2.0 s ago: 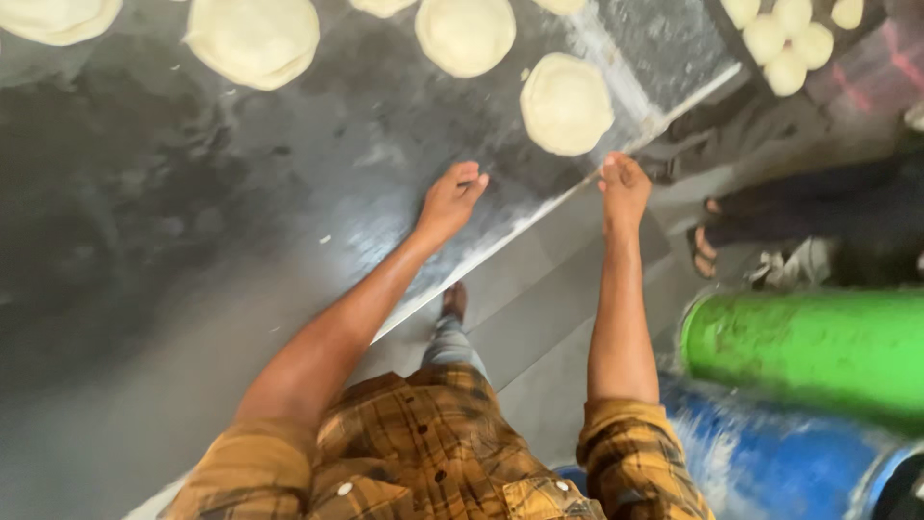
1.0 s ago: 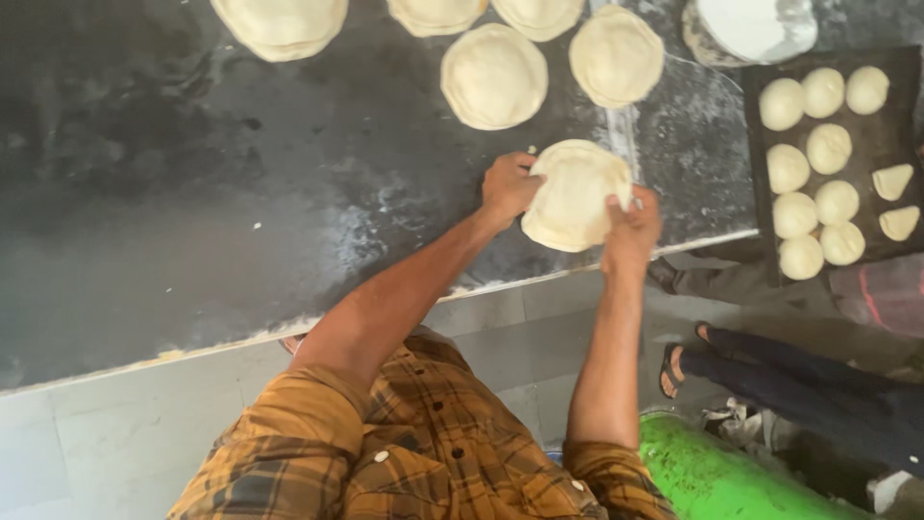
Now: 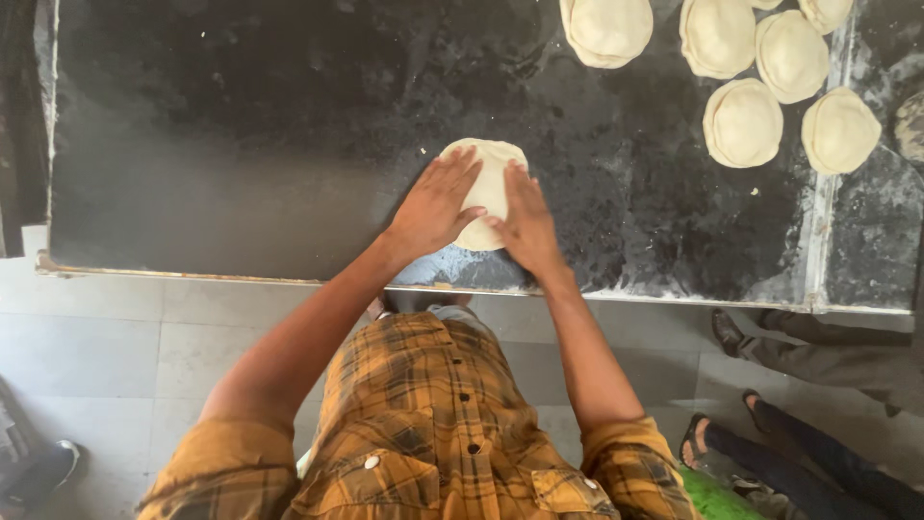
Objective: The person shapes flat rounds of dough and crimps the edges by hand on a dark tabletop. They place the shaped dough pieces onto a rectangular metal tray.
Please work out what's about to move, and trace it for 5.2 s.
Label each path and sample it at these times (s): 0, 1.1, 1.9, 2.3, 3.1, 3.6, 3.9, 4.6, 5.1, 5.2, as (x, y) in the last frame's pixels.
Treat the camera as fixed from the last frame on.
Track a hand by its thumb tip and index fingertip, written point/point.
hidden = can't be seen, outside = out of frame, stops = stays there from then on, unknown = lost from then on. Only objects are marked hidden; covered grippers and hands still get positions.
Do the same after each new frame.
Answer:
round filled dough pastry: (482, 194) (471, 204) (455, 220) (449, 216) (462, 208) (469, 209) (469, 208) (468, 206) (468, 202) (466, 198)
right hand: (492, 217)/(514, 168) (455, 305)/(488, 228) (502, 230)/(509, 223) (492, 229)/(500, 224) (498, 233)/(504, 232) (503, 247)/(517, 238) (499, 250)/(504, 239) (479, 266)/(490, 244) (486, 251)/(490, 244) (464, 266)/(482, 244)

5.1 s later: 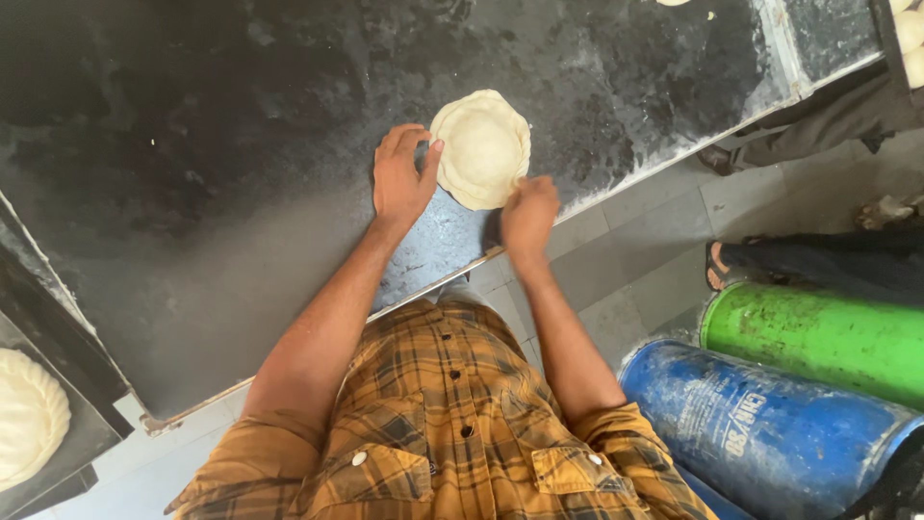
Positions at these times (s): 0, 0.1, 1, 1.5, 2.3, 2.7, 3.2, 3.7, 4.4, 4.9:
round filled dough pastry: (481, 149) (478, 146) (478, 142) (492, 154) (459, 150) (462, 147) (454, 145) (449, 145) stops
left hand: (437, 146)/(427, 137) (438, 142)/(426, 134) (464, 116)/(443, 83) (497, 125)/(473, 98) (407, 198)/(390, 187) stops
right hand: (516, 190)/(517, 181) (503, 213)/(511, 184) (531, 182)/(542, 166) (509, 157)/(525, 148) (504, 123)/(505, 109) (523, 122)/(515, 106) (512, 164)/(500, 140) (502, 146)/(497, 136) (505, 186)/(496, 156) (494, 160)/(494, 155)

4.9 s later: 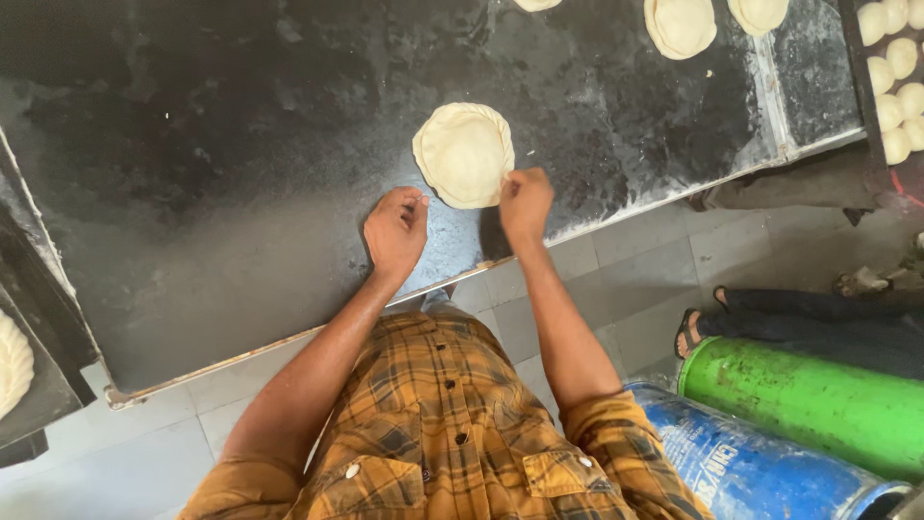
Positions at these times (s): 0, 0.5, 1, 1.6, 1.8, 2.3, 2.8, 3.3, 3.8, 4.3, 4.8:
round filled dough pastry: (463, 155) (462, 151) (461, 150) (468, 147) (477, 159) (475, 192) (454, 172) (448, 161) (455, 164) (450, 163) (449, 159)
left hand: (426, 199)/(417, 195) (420, 197)/(415, 194) (421, 196)/(416, 193) (432, 184)/(420, 167) (472, 133)/(450, 97) (480, 188)/(473, 132) (409, 216)/(388, 196) (398, 201)/(389, 191) (411, 203)/(402, 197) stops
right hand: (509, 179)/(509, 176) (497, 185)/(509, 183) (504, 195)/(511, 186) (494, 210)/(487, 197) (524, 177)/(537, 161) (488, 195)/(514, 167) (502, 153)/(502, 137) (504, 171)/(490, 153) (502, 160)/(499, 152) (493, 167)/(502, 153) (507, 174)/(502, 161)

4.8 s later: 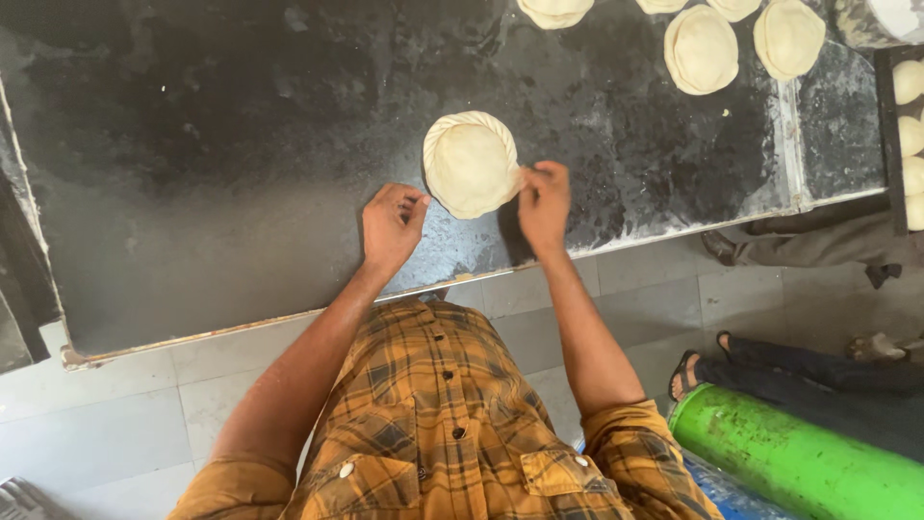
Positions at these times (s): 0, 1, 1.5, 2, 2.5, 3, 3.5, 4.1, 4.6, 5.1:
round filled dough pastry: (471, 163) (477, 160) (475, 157) (472, 159) (475, 154) (476, 157) (479, 165) (467, 189) (452, 183) (454, 179)
left hand: (427, 197)/(420, 196) (438, 196)/(430, 199) (438, 196)/(430, 202) (436, 198)/(428, 204) (443, 198)/(434, 202) (441, 198)/(432, 202) (469, 154)/(448, 115) (466, 182)/(463, 133) (390, 199)/(377, 186) (398, 196)/(389, 189)
right hand: (527, 184)/(524, 170) (516, 180)/(526, 173) (510, 192)/(528, 183) (498, 217)/(498, 198) (487, 209)/(498, 189) (495, 195)/(503, 198) (522, 200)/(535, 190) (475, 200)/(509, 167) (496, 168)/(498, 149) (505, 189)/(494, 175)

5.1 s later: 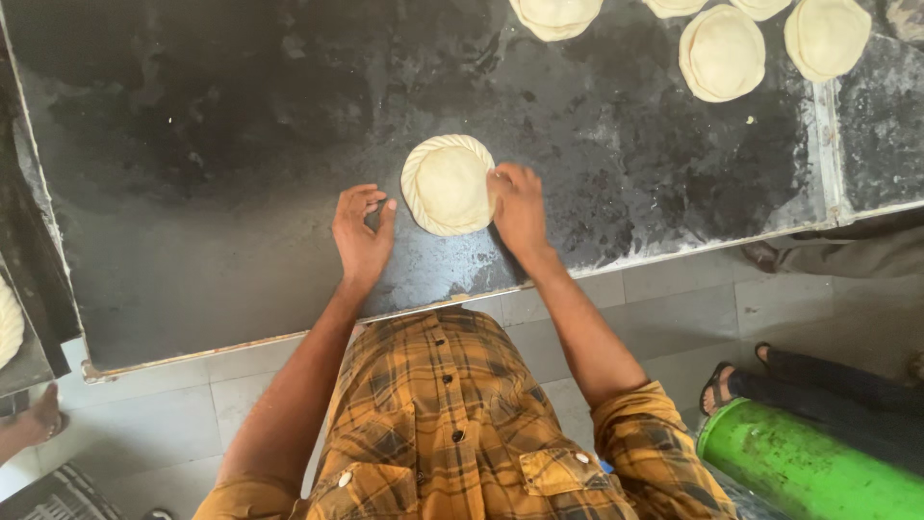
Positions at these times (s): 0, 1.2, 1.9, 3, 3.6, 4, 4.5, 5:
round filled dough pastry: (449, 185) (454, 181) (460, 174) (465, 166) (472, 163) stops
left hand: (390, 203)/(381, 197) (399, 202)/(394, 199) (411, 200)/(404, 198) (422, 190)/(415, 191) (430, 187)/(422, 187) stops
right hand: (500, 194)/(489, 180) (500, 189)/(501, 181) (506, 192)/(506, 182) (506, 199)/(519, 191) (518, 202)/(522, 200) (497, 221)/(494, 214) (502, 200)/(513, 202) (509, 205)/(506, 199)

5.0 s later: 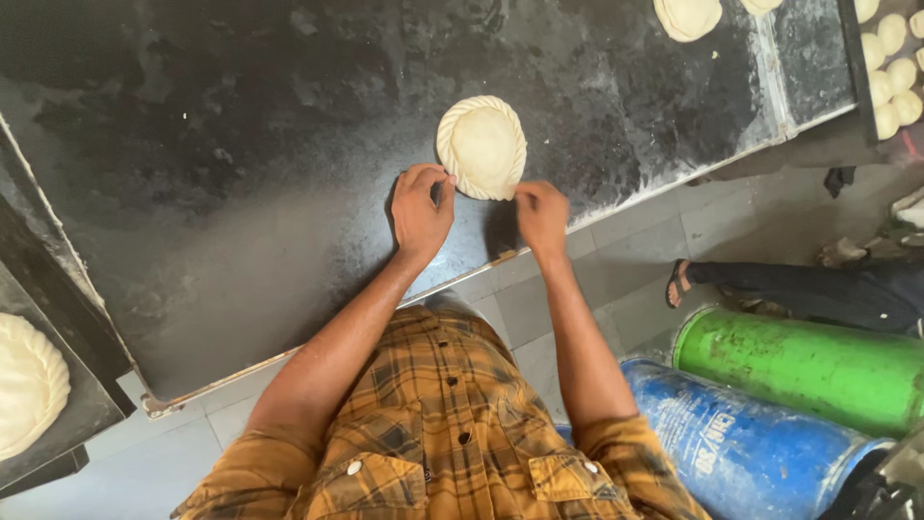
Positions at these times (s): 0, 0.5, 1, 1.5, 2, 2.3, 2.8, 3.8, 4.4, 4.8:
left hand: (451, 181)/(445, 182) (455, 180)/(450, 180) (463, 179)/(458, 178) (470, 177)/(464, 176) (487, 223)/(489, 156) (482, 216)/(477, 149) (413, 208)/(395, 186) (415, 203)/(412, 197) (425, 204)/(421, 198) (444, 202)/(436, 197)
right hand: (522, 191)/(518, 185) (516, 199)/(508, 195) (513, 183)/(509, 188) (515, 193)/(511, 191) (466, 245)/(494, 157) (469, 255)/(485, 155) (470, 233)/(476, 135) (436, 244)/(444, 152) (466, 227)/(481, 145) (477, 179)/(497, 111)

